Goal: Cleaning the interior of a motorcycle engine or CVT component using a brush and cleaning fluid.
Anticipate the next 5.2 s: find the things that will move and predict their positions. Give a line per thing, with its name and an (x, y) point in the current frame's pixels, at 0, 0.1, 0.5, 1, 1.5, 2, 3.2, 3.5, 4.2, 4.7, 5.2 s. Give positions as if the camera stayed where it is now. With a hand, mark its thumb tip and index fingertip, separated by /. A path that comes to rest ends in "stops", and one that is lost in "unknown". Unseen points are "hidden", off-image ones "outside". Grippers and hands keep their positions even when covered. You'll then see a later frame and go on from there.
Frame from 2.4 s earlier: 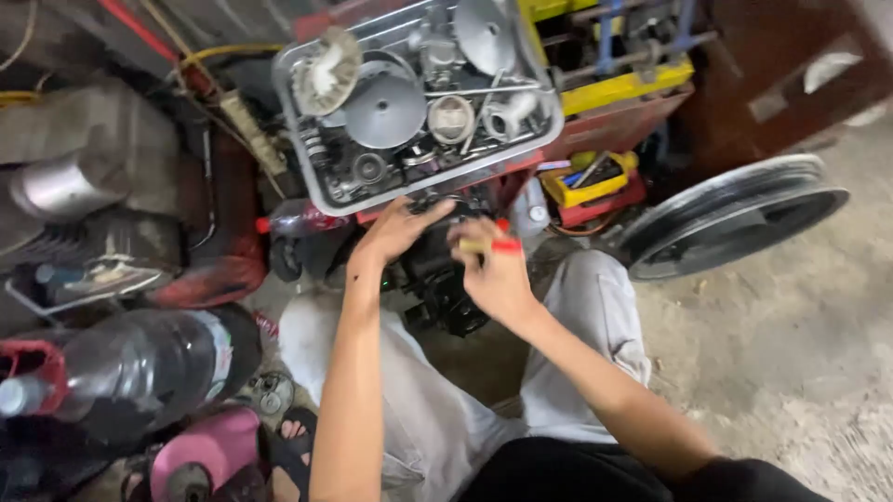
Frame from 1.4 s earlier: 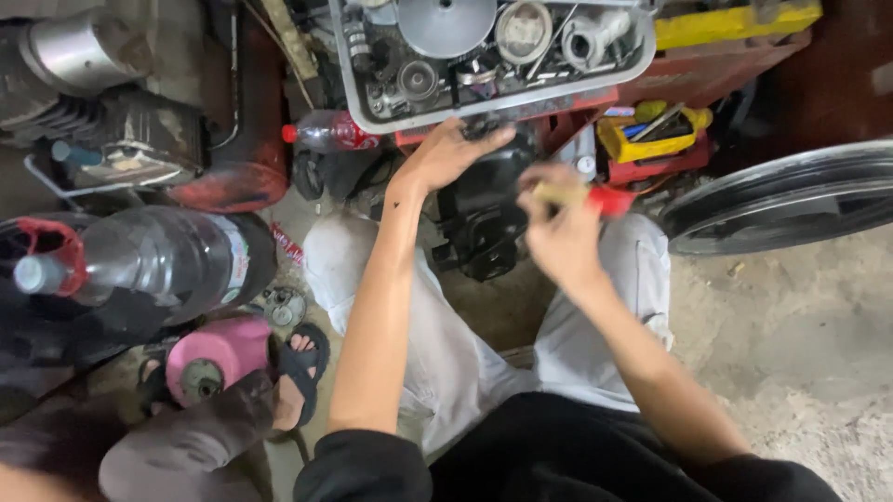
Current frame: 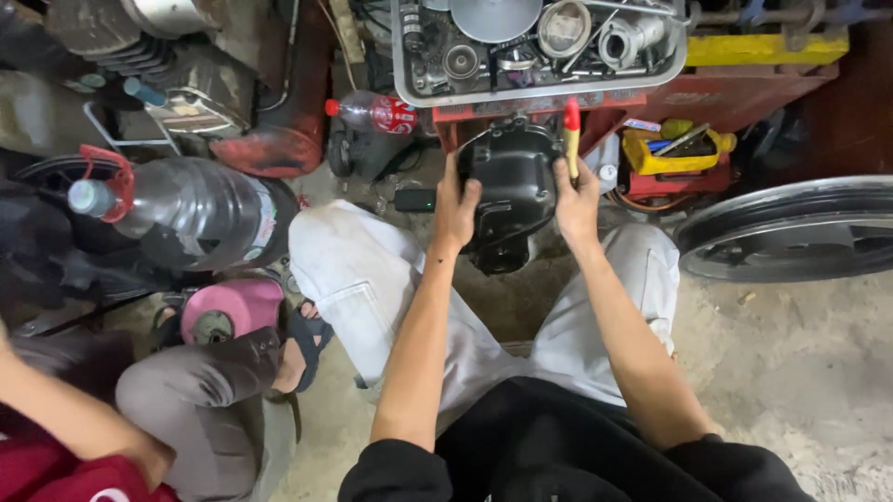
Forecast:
black CVT case cover: (508, 188) (512, 194) (512, 198) (509, 202) (505, 199) (503, 197) (528, 203) (524, 194) (523, 192) (521, 191) (497, 215)
wooden brush with red tip: (572, 151) (574, 151) (578, 147) (575, 151) (568, 156) (565, 151) (591, 153) (588, 148) (611, 173) (559, 275) (576, 215)
left hand: (483, 177)/(461, 144) (492, 183)/(464, 151) (482, 171)/(466, 152) (479, 159)/(462, 151) (468, 157)/(464, 151) (452, 152)/(457, 148) (477, 165)/(486, 174) (471, 159)/(485, 164) (473, 157)/(496, 160) (468, 162)/(481, 155) (435, 204)/(447, 192)
right hand: (557, 157)/(550, 171) (558, 158)/(549, 170) (565, 159)/(560, 161) (562, 161)/(558, 167) (551, 158)/(544, 170) (552, 160)/(549, 178) (581, 162)/(575, 168) (575, 158)/(571, 173) (583, 193)/(567, 182) (516, 252)/(519, 243) (562, 218)/(561, 225)

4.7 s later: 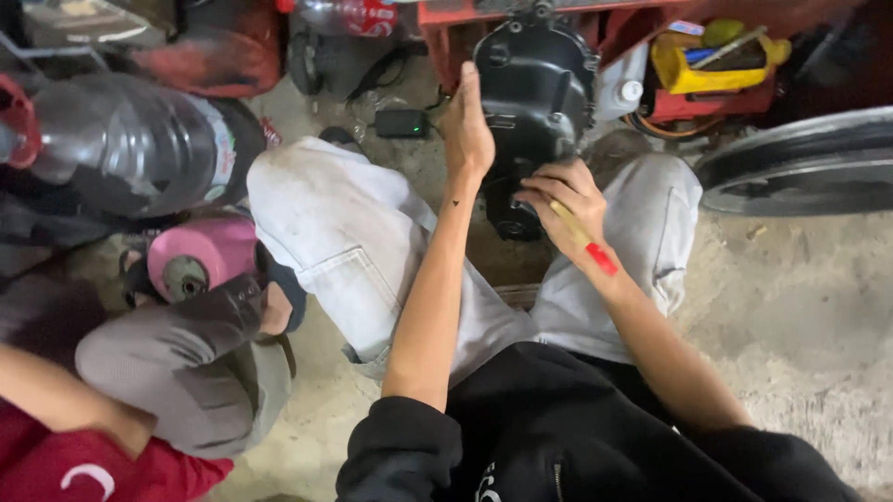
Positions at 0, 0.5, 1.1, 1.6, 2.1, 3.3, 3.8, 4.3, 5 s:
black CVT case cover: (530, 119) (502, 145) (378, 200) (378, 179) (377, 171) (387, 167) (387, 182) (391, 185) (412, 169)
wooden brush with red tip: (569, 223) (584, 150) (451, 194) (380, 130) (354, 127) (353, 129) (359, 149) (369, 158) (445, 183)
left hand: (468, 80)/(482, 71) (425, 134)/(439, 118) (275, 206)/(298, 228) (353, 225)/(332, 245) (304, 224)/(335, 228) (327, 190)/(347, 199) (325, 206)/(341, 212) (334, 210)/(350, 216) (302, 217)/(275, 224)
right hand: (520, 194)/(526, 184) (572, 152)/(569, 159) (441, 194)/(447, 200) (377, 138)/(404, 146) (358, 133)/(384, 135) (366, 136)/(388, 129) (371, 150)/(386, 147) (382, 160)/(391, 158) (446, 189)/(464, 193)

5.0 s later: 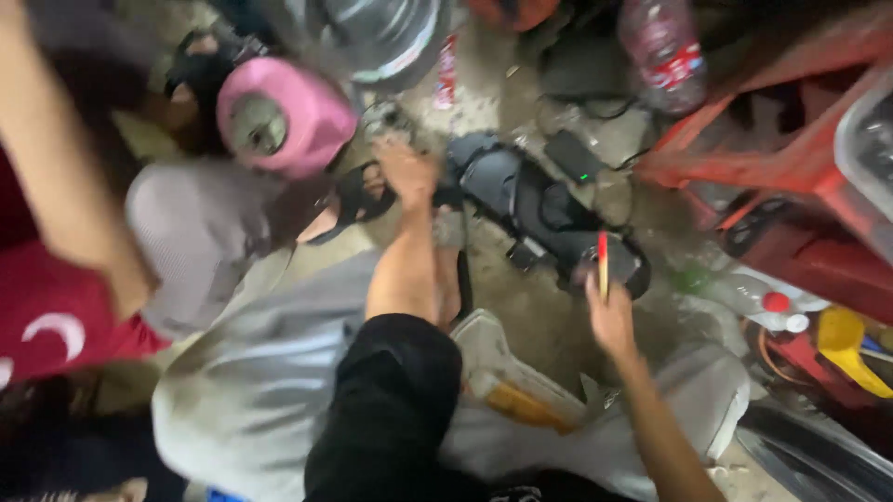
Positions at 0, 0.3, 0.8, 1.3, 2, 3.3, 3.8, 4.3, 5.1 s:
wooden brush with red tip: (603, 276) (617, 314) (509, 177) (521, 124) hidden (854, 472) (765, 426) stops
round silver metal engine cover: (384, 123) (384, 123) (382, 115) (463, 147) hidden hidden hidden hidden hidden
red-capped plastic bottle of green fluid: (726, 290) (726, 290) (726, 290) (726, 290) (726, 290) (726, 290) (726, 290) (812, 365) hidden
left hand: (421, 145)/(393, 129) (401, 151)/(376, 108) (394, 133)/(384, 110) (466, 149)/(437, 137) outside outside outside outside outside
right hand: (594, 278)/(594, 287) (603, 330)/(604, 338) (507, 203)/(511, 207) (504, 131)/(504, 141) outside (757, 387)/(739, 385) (759, 372)/(741, 368) (853, 377)/(790, 343) outside

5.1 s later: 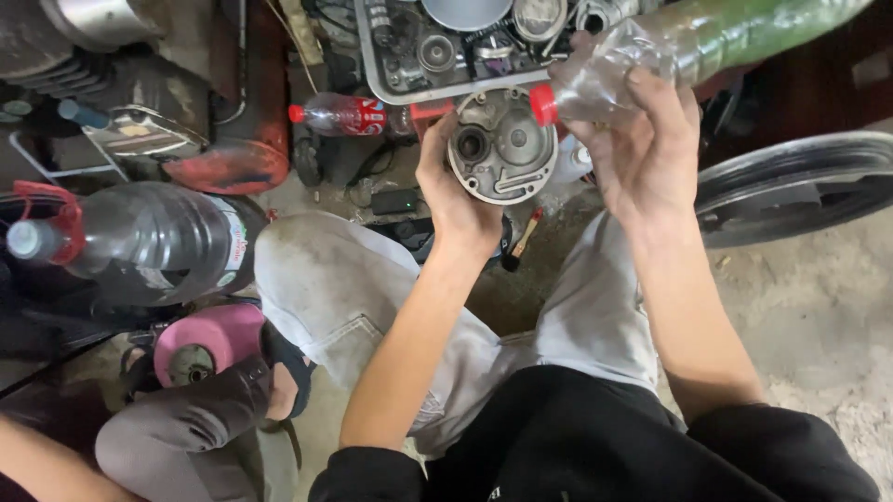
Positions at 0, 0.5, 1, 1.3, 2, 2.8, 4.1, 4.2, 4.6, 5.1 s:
round silver metal engine cover: (502, 145) (500, 156) (502, 154) (503, 153) (504, 157) (506, 161) (543, 119) (523, 135) (524, 162) (523, 162)
red-capped plastic bottle of green fluid: (691, 45) (645, 32) (650, 50) (632, 63) (720, 85) (677, 139) (537, 193) stops
left hand: (443, 124)/(463, 112) (442, 133)/(462, 121) (443, 129)/(471, 115) (446, 132)/(472, 116) (442, 139)/(464, 128) (441, 142)/(454, 144) (495, 77)/(518, 69) (479, 97)/(494, 91) (476, 126)/(503, 114) (475, 126)/(493, 119)
right hand: (640, 80)/(625, 37) (589, 81)/(606, 43) (589, 110)/(608, 45) (572, 127)/(593, 55) (647, 140)/(661, 95) (679, 135)/(646, 133) (538, 218)/(529, 227) (540, 227)/(533, 235) (527, 226)/(529, 228) (509, 251)/(516, 245)

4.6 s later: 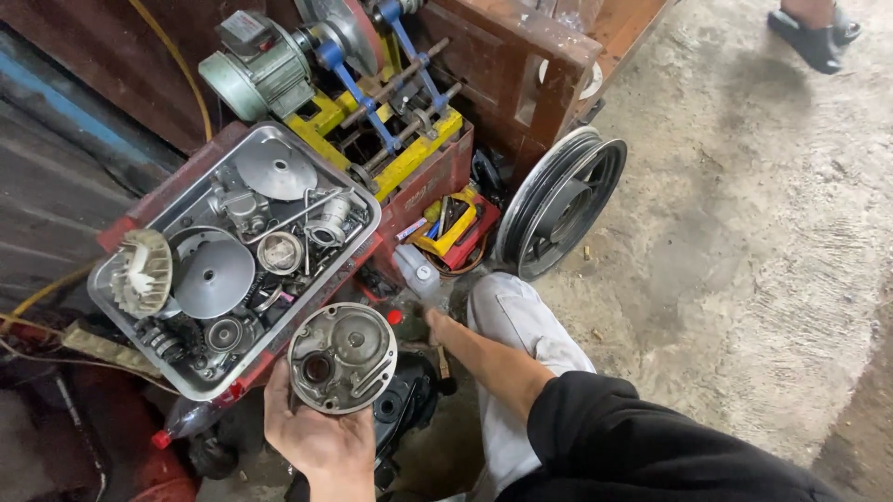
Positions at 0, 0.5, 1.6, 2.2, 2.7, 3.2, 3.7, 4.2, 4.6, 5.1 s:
wooden brush with red tip: (442, 363) (442, 363) (441, 365) (397, 350) (292, 442) outside (281, 473) outside outside (299, 463)
round silver metal engine cover: (342, 358) (339, 361) (342, 372) (321, 360) (351, 365) (353, 375) (356, 378) (334, 378) (347, 375) (351, 374)
left hand: (279, 372)/(297, 340) (276, 376)/(293, 349) (282, 390)/(300, 363) (262, 377)/(267, 374) (283, 380)/(300, 357) (288, 380)/(314, 360) (297, 376)/(316, 372) (271, 387)/(286, 368) (282, 385)/(301, 369) (291, 385)/(308, 370)
right hand: (426, 339)/(431, 337) (435, 361)/(438, 350) (434, 343)/(420, 337) (477, 336)/(455, 320) (357, 343)/(362, 324) (351, 399)/(351, 399) (360, 338)/(366, 351) (359, 393)/(365, 396) (356, 394)/(366, 404) (369, 332)/(377, 345)

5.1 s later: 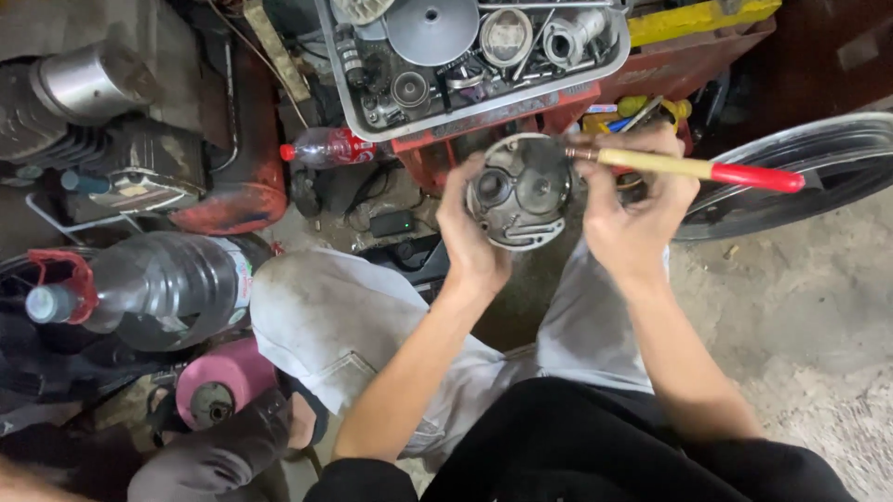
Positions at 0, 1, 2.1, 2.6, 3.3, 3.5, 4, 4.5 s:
wooden brush with red tip: (656, 163) (596, 214) (602, 248) (642, 190) (418, 269) (363, 284) (282, 445) (221, 449)
round silver metal engine cover: (519, 191) (525, 203) (521, 194) (512, 189) (319, 296) (295, 343) (224, 488) outside
left hand: (465, 165)/(484, 162) (473, 163)/(496, 163) (469, 164)/(489, 161) (464, 160)/(480, 161) (252, 308)/(268, 283) (222, 365)/(237, 337) outside/(167, 491) outside
right hand: (588, 155)/(592, 170) (538, 208)/(551, 218) (554, 219)/(563, 238) (570, 185)/(590, 192) (368, 291)/(371, 290) (298, 321)/(305, 325) (270, 488)/outside (220, 499)/outside

